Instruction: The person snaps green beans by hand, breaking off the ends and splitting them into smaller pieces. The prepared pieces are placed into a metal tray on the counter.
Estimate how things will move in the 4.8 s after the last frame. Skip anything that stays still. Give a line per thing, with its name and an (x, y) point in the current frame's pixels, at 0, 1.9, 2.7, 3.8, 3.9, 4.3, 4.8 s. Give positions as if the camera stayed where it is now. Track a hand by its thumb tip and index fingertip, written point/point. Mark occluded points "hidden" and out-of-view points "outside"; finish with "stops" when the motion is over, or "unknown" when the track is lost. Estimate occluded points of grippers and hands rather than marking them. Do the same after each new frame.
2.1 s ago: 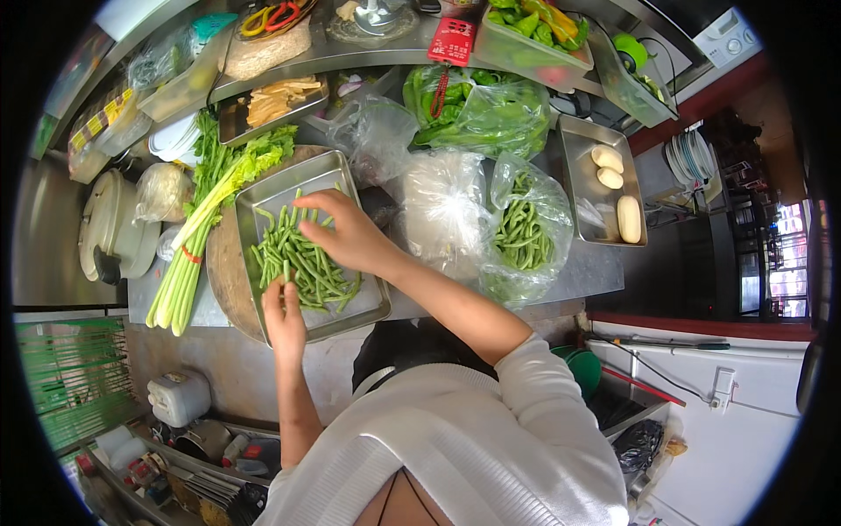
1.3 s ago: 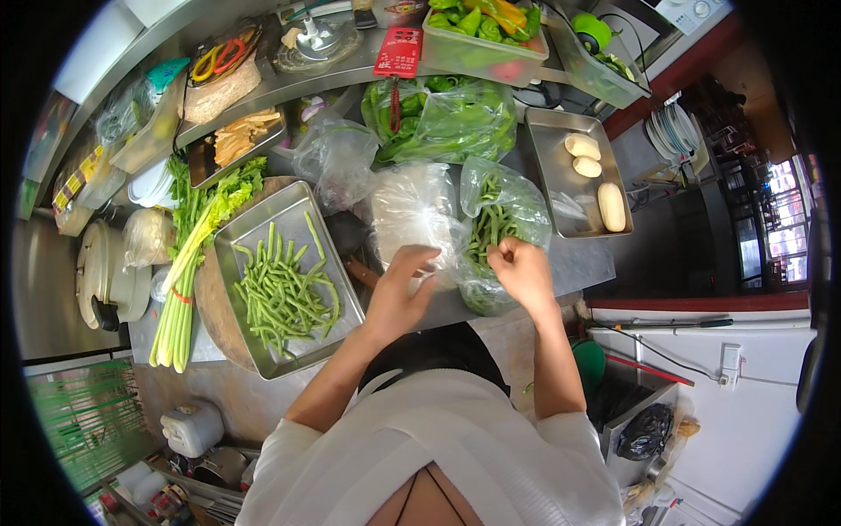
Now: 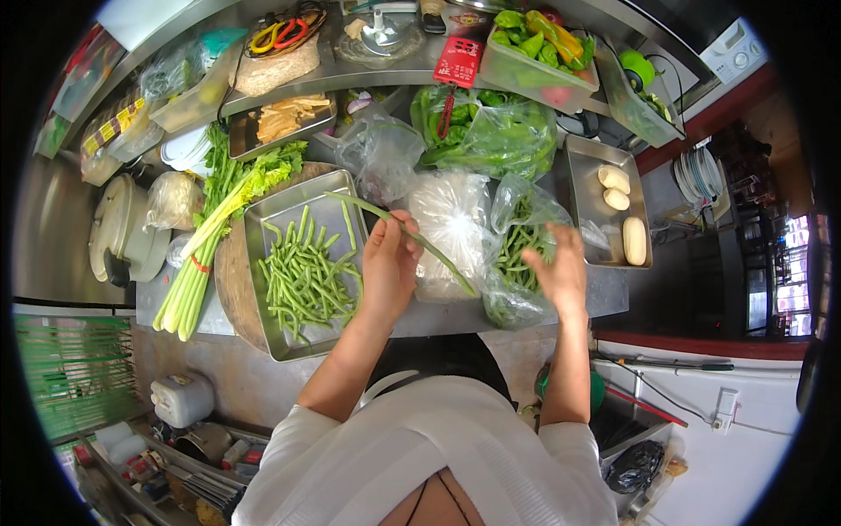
long green bean: hidden hidden (527, 259) (419, 233) (396, 233) (418, 292) (377, 266)
left hand: (392, 220)/(405, 216) (277, 276)/(269, 263) (512, 262)/(520, 253) (389, 198)/(413, 191) (367, 201)/(391, 193) (403, 273)/(424, 271) (382, 279)/(389, 269)
right hand: (536, 242)/(553, 227) (455, 266)/(472, 241) (554, 275)/(553, 262) (502, 252)/(466, 272) (479, 269)/(460, 297) (527, 226)/(518, 235) (394, 292)/(388, 294)

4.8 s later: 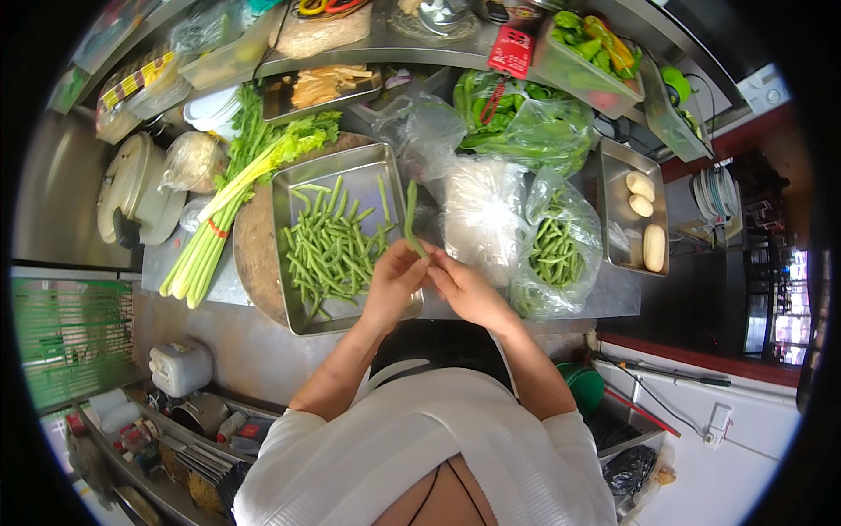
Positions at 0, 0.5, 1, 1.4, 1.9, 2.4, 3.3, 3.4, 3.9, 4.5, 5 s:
long green bean: (417, 245) (311, 241) hidden hidden hidden hidden hidden hidden hidden hidden hidden
pair of green beans: hidden hidden hidden (587, 233) (592, 232) (489, 192) (489, 228) (479, 218) (471, 269) (357, 265) hidden
left hand: (422, 259)/(429, 248) (325, 268)/(315, 255) (372, 243)/(373, 224) (501, 253)/(514, 235) (594, 246)/(600, 251) (467, 139)/(483, 144) (466, 175)/(485, 196) (459, 178)/(475, 199) (453, 290)/(467, 269) (350, 261)/(350, 237) (290, 264)/(286, 249)
right hand: (432, 273)/(423, 274) (344, 236)/(348, 219) (550, 269)/(536, 261) (596, 231)/(598, 223) (627, 192)/(614, 196) (558, 232)/(533, 239) (520, 251)/(505, 283) (520, 244)/(510, 276) (479, 221)/(473, 257) (348, 283)/(354, 276) (513, 224)/(523, 221)

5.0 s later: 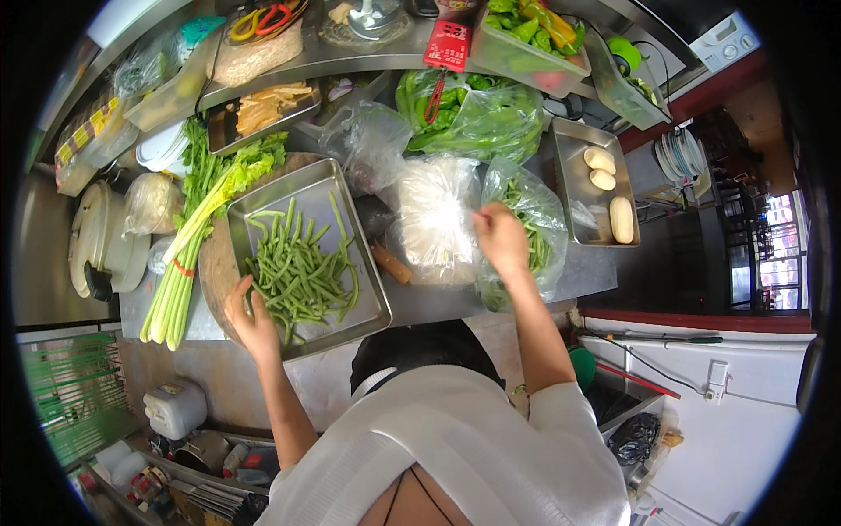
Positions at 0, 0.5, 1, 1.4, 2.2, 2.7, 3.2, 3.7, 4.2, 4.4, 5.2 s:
long green bean: hidden (532, 227) (512, 224) (426, 230) (271, 277) hidden hidden hidden hidden hidden hidden
long green bean: hidden hidden hidden hidden hidden hidden (513, 250) (462, 212) (434, 222) (373, 227) (366, 257)
left hand: (255, 294)/(249, 279) (426, 253)/(434, 237) (516, 224)/(517, 214) (429, 217)/(431, 211) (257, 282)/(271, 274) (255, 281)/(240, 273) (465, 253)/(467, 244) (462, 225)/(466, 211) (424, 219)/(435, 208) (363, 197)/(386, 189) (349, 238)/(362, 229)
right hand: (469, 219)/(480, 214) (542, 225)/(542, 220) (570, 215)/(573, 218) (521, 263)/(522, 267) (283, 302)/(285, 289) (436, 243)/(443, 236) (511, 241)/(514, 252) (505, 246)/(502, 241) (501, 209)/(505, 233) (511, 221)/(516, 238) (369, 260)/(373, 289)

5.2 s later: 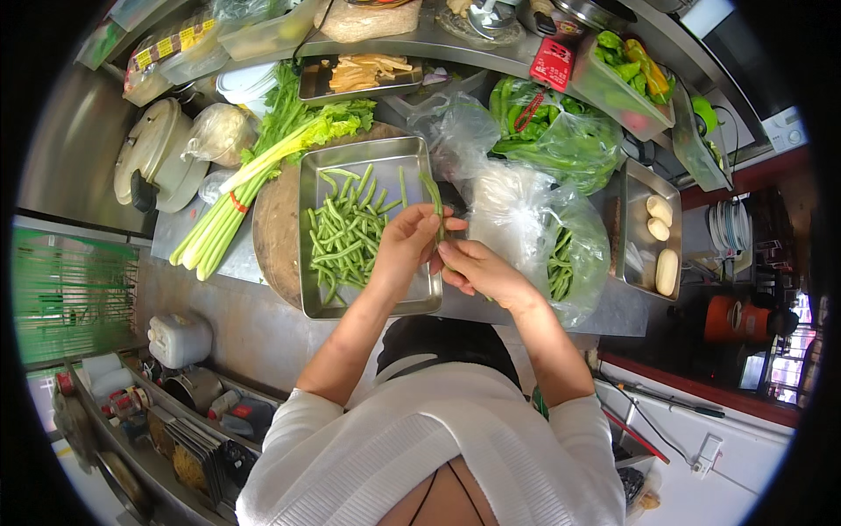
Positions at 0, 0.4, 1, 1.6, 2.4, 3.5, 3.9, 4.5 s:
long green bean: (442, 237) (315, 228) hidden hidden hidden hidden hidden hidden
bunch of green beans: hidden hidden hidden (624, 241) (549, 187) (528, 221) (505, 220) (429, 186)
left hand: (431, 214)/(444, 210) (342, 244)/(330, 236) (396, 235)/(399, 220) (520, 252)/(532, 236) (560, 164)/(565, 180) (537, 218)/(523, 242) (516, 210)/(501, 238) (413, 134)/(423, 154)
right hand: (444, 240)/(438, 270) (388, 205)/(384, 213) (550, 266)/(557, 259) (636, 260)/(641, 252) (612, 207)/(608, 197) (595, 200)/(604, 229) (581, 227)/(580, 219) (566, 223)/(566, 219)

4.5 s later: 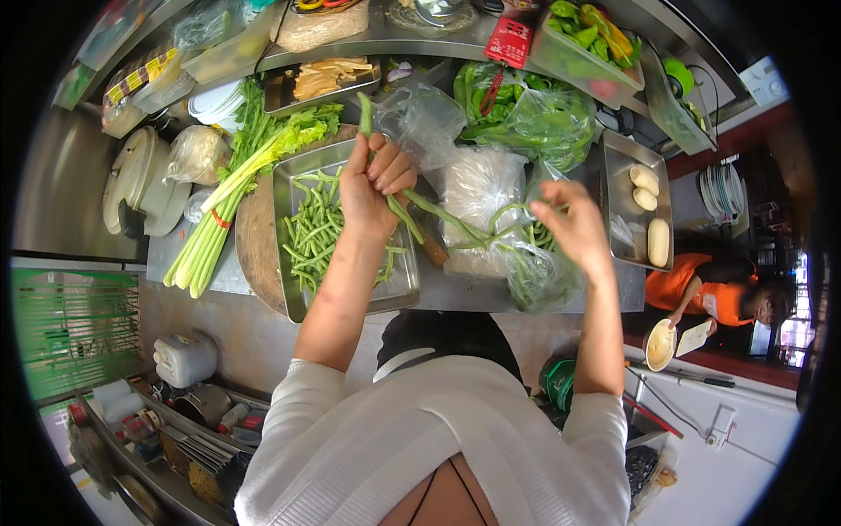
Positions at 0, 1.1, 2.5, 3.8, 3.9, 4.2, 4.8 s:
bunch of green beans: (384, 181) (394, 221) (351, 255) hidden hidden hidden hidden
bunch of green beans: hidden hidden hidden (553, 212) (559, 208) (576, 194) (493, 150)
left hand: (361, 133)/(372, 151) (368, 181)/(387, 204) (335, 250)/(341, 245) (486, 227)/(493, 213) (499, 222)/(507, 208) (572, 213)/(567, 177) (469, 129)/(490, 140)
right hand: (533, 200)/(535, 196) (434, 241)/(436, 269) (362, 251)/(366, 270) (546, 217)/(565, 213) (552, 214)/(572, 210) (580, 181)/(594, 173) (584, 158)/(577, 155)

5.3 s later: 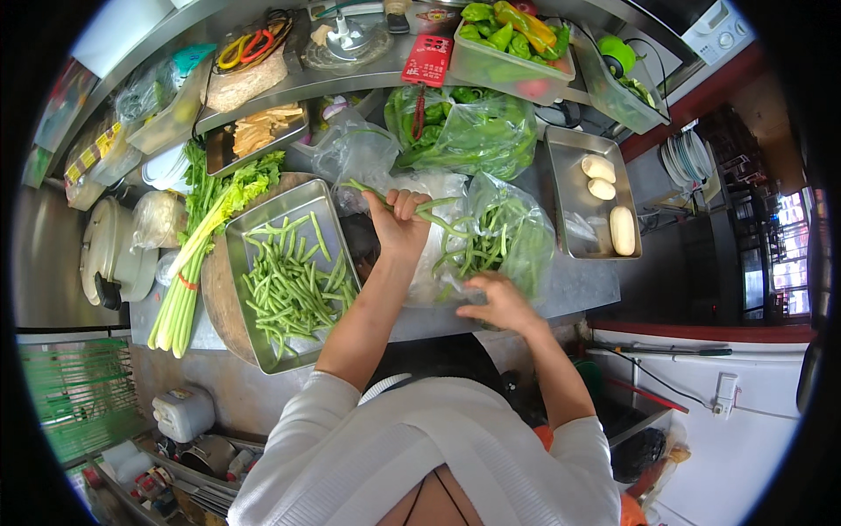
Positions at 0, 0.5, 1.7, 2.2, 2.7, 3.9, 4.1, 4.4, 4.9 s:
bunch of green beans: (409, 209) (406, 236) (399, 251) (340, 254) (335, 310) (265, 288) hidden hidden hidden
curved green bean: hidden hidden (448, 237) (448, 237) (448, 237) (448, 237) (449, 238) (450, 239) (464, 262)
left hand: (364, 192)/(390, 204) (359, 191)/(374, 220) (411, 247)/(417, 250) (316, 238)/(336, 237) (334, 280)/(343, 293) (275, 296)/(261, 283) (281, 301)/(261, 285) (280, 278)/(266, 260) (438, 299)/(440, 293)
right hand: (465, 305)/(469, 285) (465, 247)/(460, 237) (431, 260)/(433, 274) (393, 289)/(386, 306) (354, 367)/(367, 358) (282, 282)/(283, 252) (430, 249)/(424, 229) (463, 273)/(459, 251) (469, 271)/(472, 259)

